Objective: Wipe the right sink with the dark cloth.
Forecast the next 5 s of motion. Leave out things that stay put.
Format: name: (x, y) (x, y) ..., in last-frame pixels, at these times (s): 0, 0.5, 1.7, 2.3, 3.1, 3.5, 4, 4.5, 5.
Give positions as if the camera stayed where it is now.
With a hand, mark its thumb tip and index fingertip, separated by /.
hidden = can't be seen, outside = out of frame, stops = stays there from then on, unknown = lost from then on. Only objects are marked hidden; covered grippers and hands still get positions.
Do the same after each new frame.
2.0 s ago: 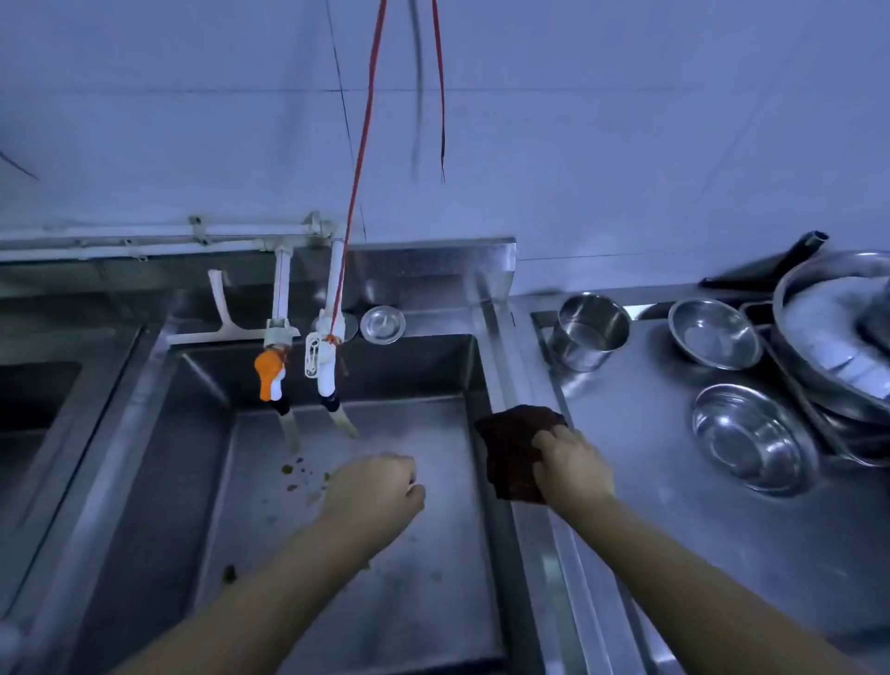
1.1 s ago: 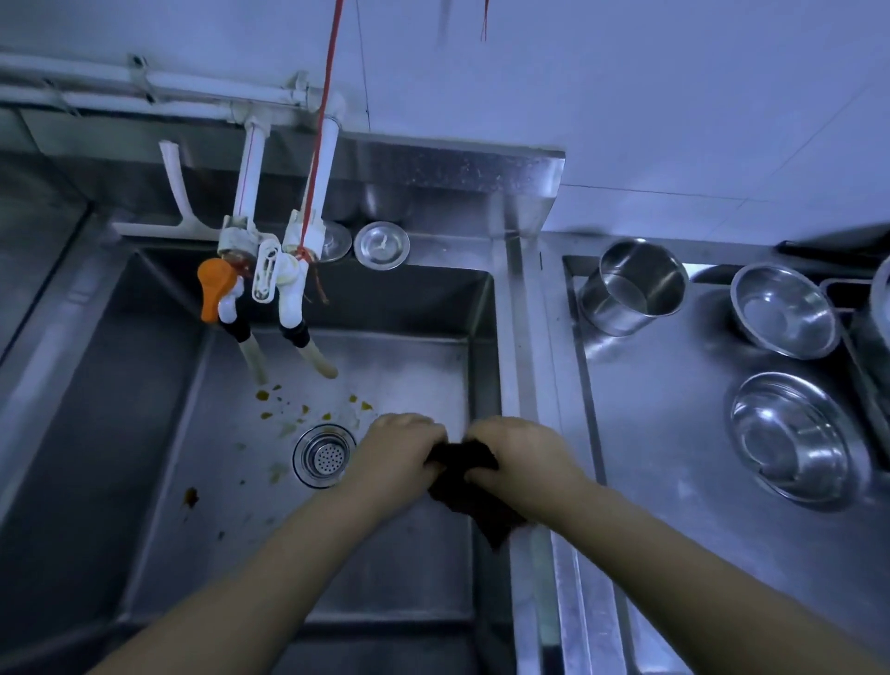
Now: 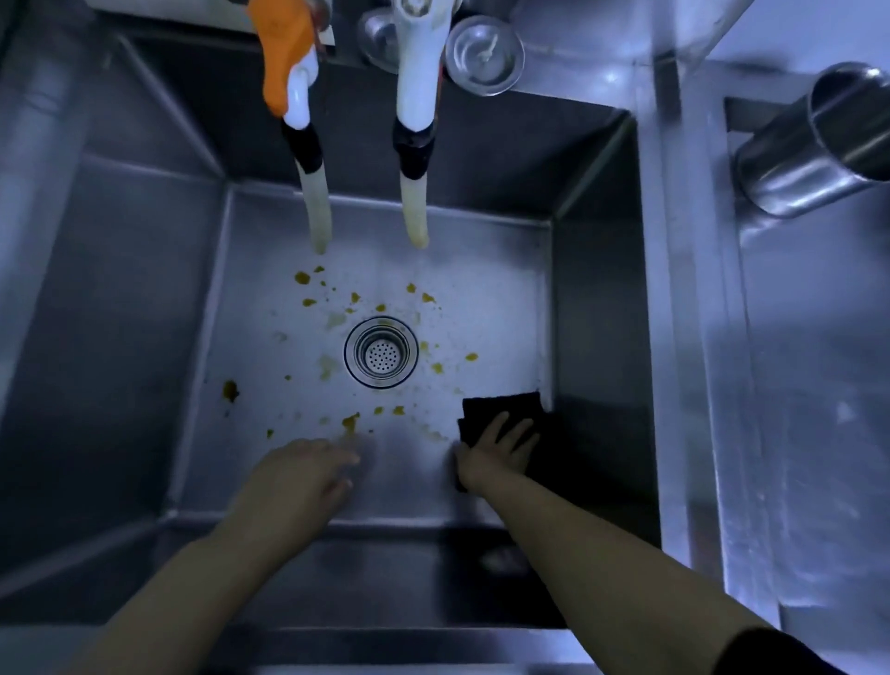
dark brown cloth: (501, 425) (500, 334) (501, 264) (482, 386) (457, 265) (447, 278) (426, 443) (423, 288) (369, 264)
left hand: (347, 473)/(363, 446) (321, 465)/(336, 440) (305, 439)/(289, 367) (313, 457)/(287, 371) (309, 450)/(282, 368) (308, 453)/(284, 372) (299, 433)/(281, 372) (297, 432)/(279, 368) (300, 443)/(279, 368)
right hand: (458, 438)/(508, 413) (487, 350)/(499, 318) (473, 276)/(509, 242) (441, 408)/(476, 363) (413, 284)/(446, 243) (408, 307)/(426, 262) (380, 496)/(402, 425) (385, 314)/(407, 272) (334, 291)/(344, 249)

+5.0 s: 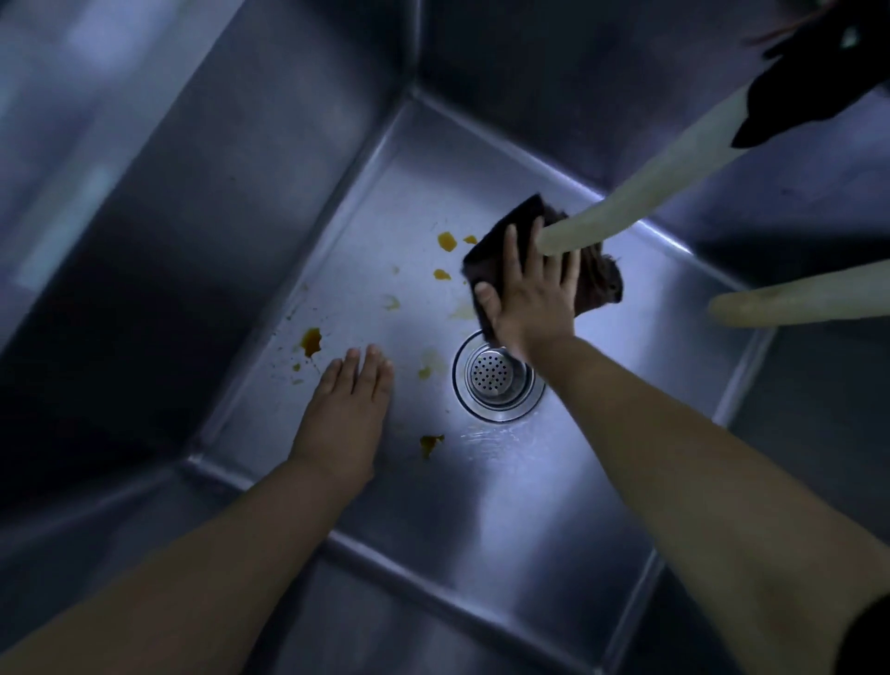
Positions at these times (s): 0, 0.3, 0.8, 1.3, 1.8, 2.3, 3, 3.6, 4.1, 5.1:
dark brown cloth: (540, 267) (544, 287) (567, 276) (398, 226) (640, 285) (430, 167) (530, 263) (425, 430) (434, 434) (262, 437)
left hand: (368, 447)/(383, 349) (383, 430)/(387, 345) (326, 398)/(325, 360) (312, 390)/(315, 336) (314, 380)/(304, 339) (302, 372)/(291, 330) (296, 389)/(291, 356) (277, 438)/(280, 378) (89, 560)/(114, 525) (70, 535)/(78, 543)
right hand: (482, 281)/(515, 234) (491, 314)/(516, 263) (507, 277)/(568, 244) (355, 254)/(373, 192) (591, 278)/(635, 251) (366, 183)/(406, 138) (493, 276)/(541, 235) (398, 470)/(406, 403) (399, 490)/(420, 410) (245, 483)/(205, 442)

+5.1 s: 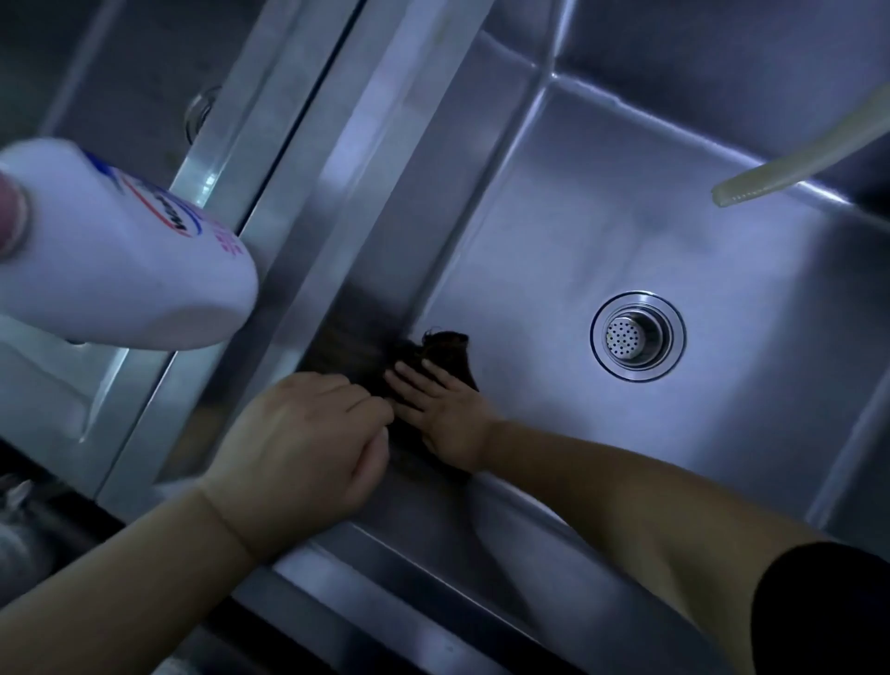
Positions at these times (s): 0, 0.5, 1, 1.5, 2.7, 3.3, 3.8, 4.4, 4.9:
dark brown cloth: (428, 390) (557, 461) (511, 301) (540, 366) (640, 333) (636, 336) (643, 329) (646, 339) (640, 341)
left hand: (379, 421)/(371, 433) (379, 426)/(380, 418) (373, 426)/(372, 422) (383, 430)/(381, 420) (533, 407)/(561, 324) (527, 391)/(560, 322) (523, 397)/(560, 322) (525, 410)/(559, 324) (522, 414)/(559, 325)
right hand: (419, 426)/(386, 393) (572, 514)/(520, 473) (491, 344)/(482, 285) (513, 405)/(510, 349) (606, 346)/(616, 335) (619, 360)/(627, 360) (607, 357)/(622, 348) (614, 357)/(621, 337) (610, 349)/(625, 363)

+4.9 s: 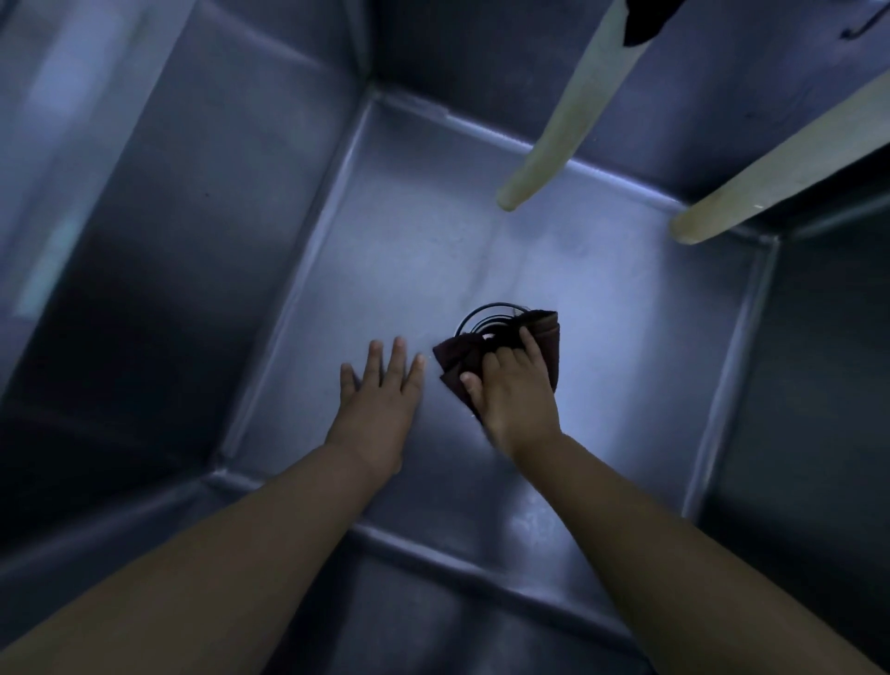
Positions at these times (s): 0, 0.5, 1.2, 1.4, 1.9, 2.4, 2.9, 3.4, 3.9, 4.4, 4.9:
dark brown cloth: (501, 353) (547, 415) (433, 219) (378, 216) (543, 255) (450, 176) (604, 392) (434, 370) (385, 270) (331, 459) (531, 523)
left hand: (389, 451)/(414, 348) (390, 450)/(414, 348) (393, 431)/(413, 340) (394, 430)/(413, 337) (395, 434)/(413, 340) (394, 434)/(411, 339) (406, 428)/(402, 341) (297, 454)/(301, 366) (177, 531)/(191, 504) (169, 537)/(179, 544) (214, 564)/(198, 593)
right hand: (470, 366)/(491, 378) (526, 452)/(528, 400) (392, 251)/(404, 198) (350, 250)/(345, 197) (508, 284)/(548, 232) (411, 210)/(424, 155) (550, 422)/(577, 366) (408, 419)/(399, 353) (343, 307)/(348, 253) (316, 516)/(289, 483) (507, 579)/(478, 526)

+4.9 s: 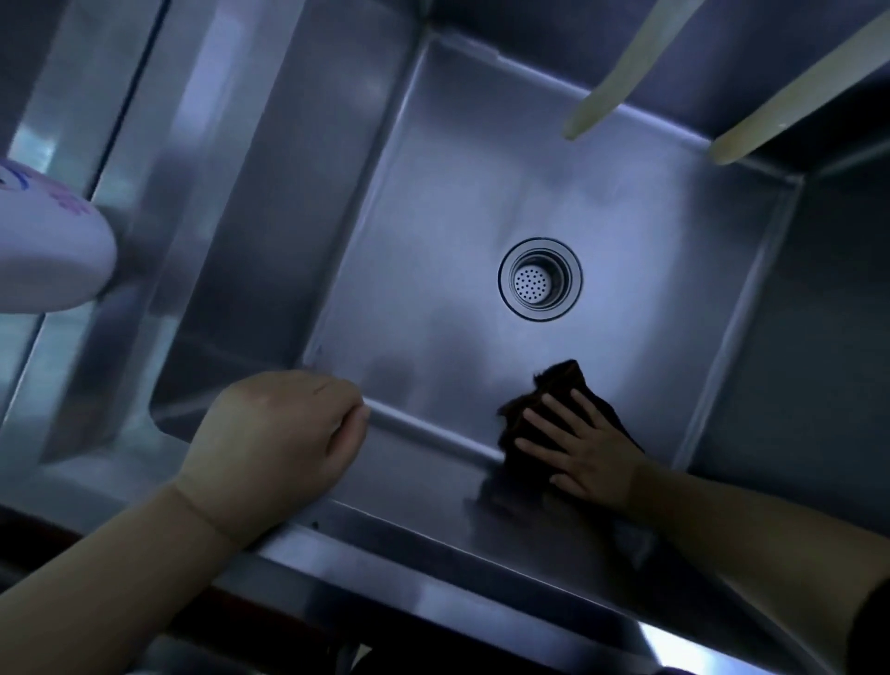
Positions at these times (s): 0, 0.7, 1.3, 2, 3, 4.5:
dark brown cloth: (562, 423) (502, 362) (675, 255) (657, 300) (640, 426) (610, 267)
left hand: (356, 398)/(339, 424) (392, 416)/(365, 437) (494, 461)/(467, 482) (500, 463)/(466, 483) (502, 467)/(472, 489) (482, 456)/(460, 481)
right hand: (541, 466)/(517, 426) (477, 404)/(467, 354) (618, 274)/(648, 227) (594, 330)/(629, 277) (575, 456)/(621, 397) (581, 306)/(578, 250)

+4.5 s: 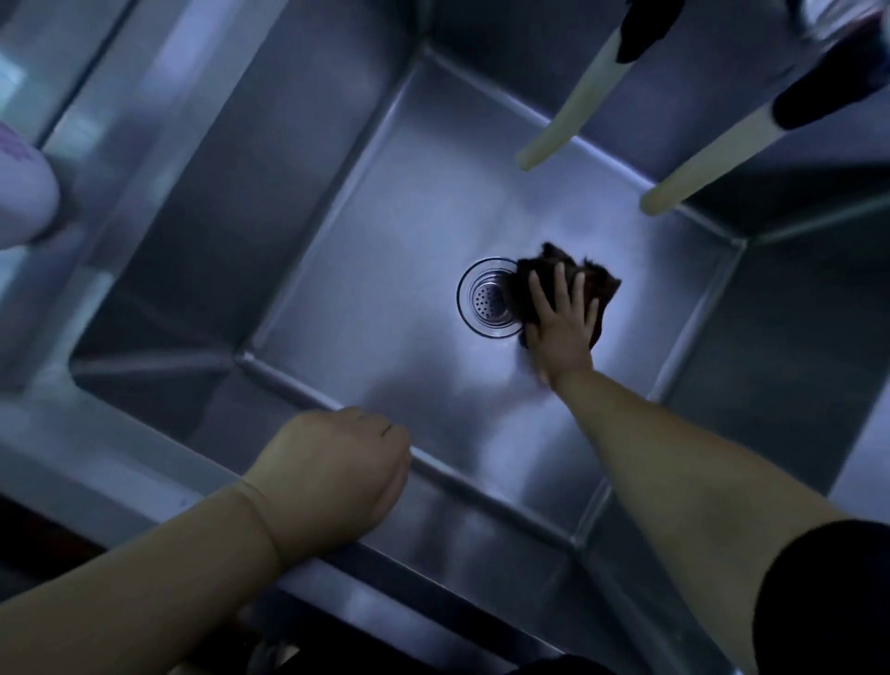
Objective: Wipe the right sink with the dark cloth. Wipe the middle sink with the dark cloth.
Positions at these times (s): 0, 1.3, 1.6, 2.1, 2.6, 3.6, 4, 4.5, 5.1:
dark brown cloth: (562, 295) outside hidden hidden outside outside outside outside outside
left hand: (394, 453)/(370, 474) outside unknown
right hand: (531, 328)/(535, 275) outside unknown

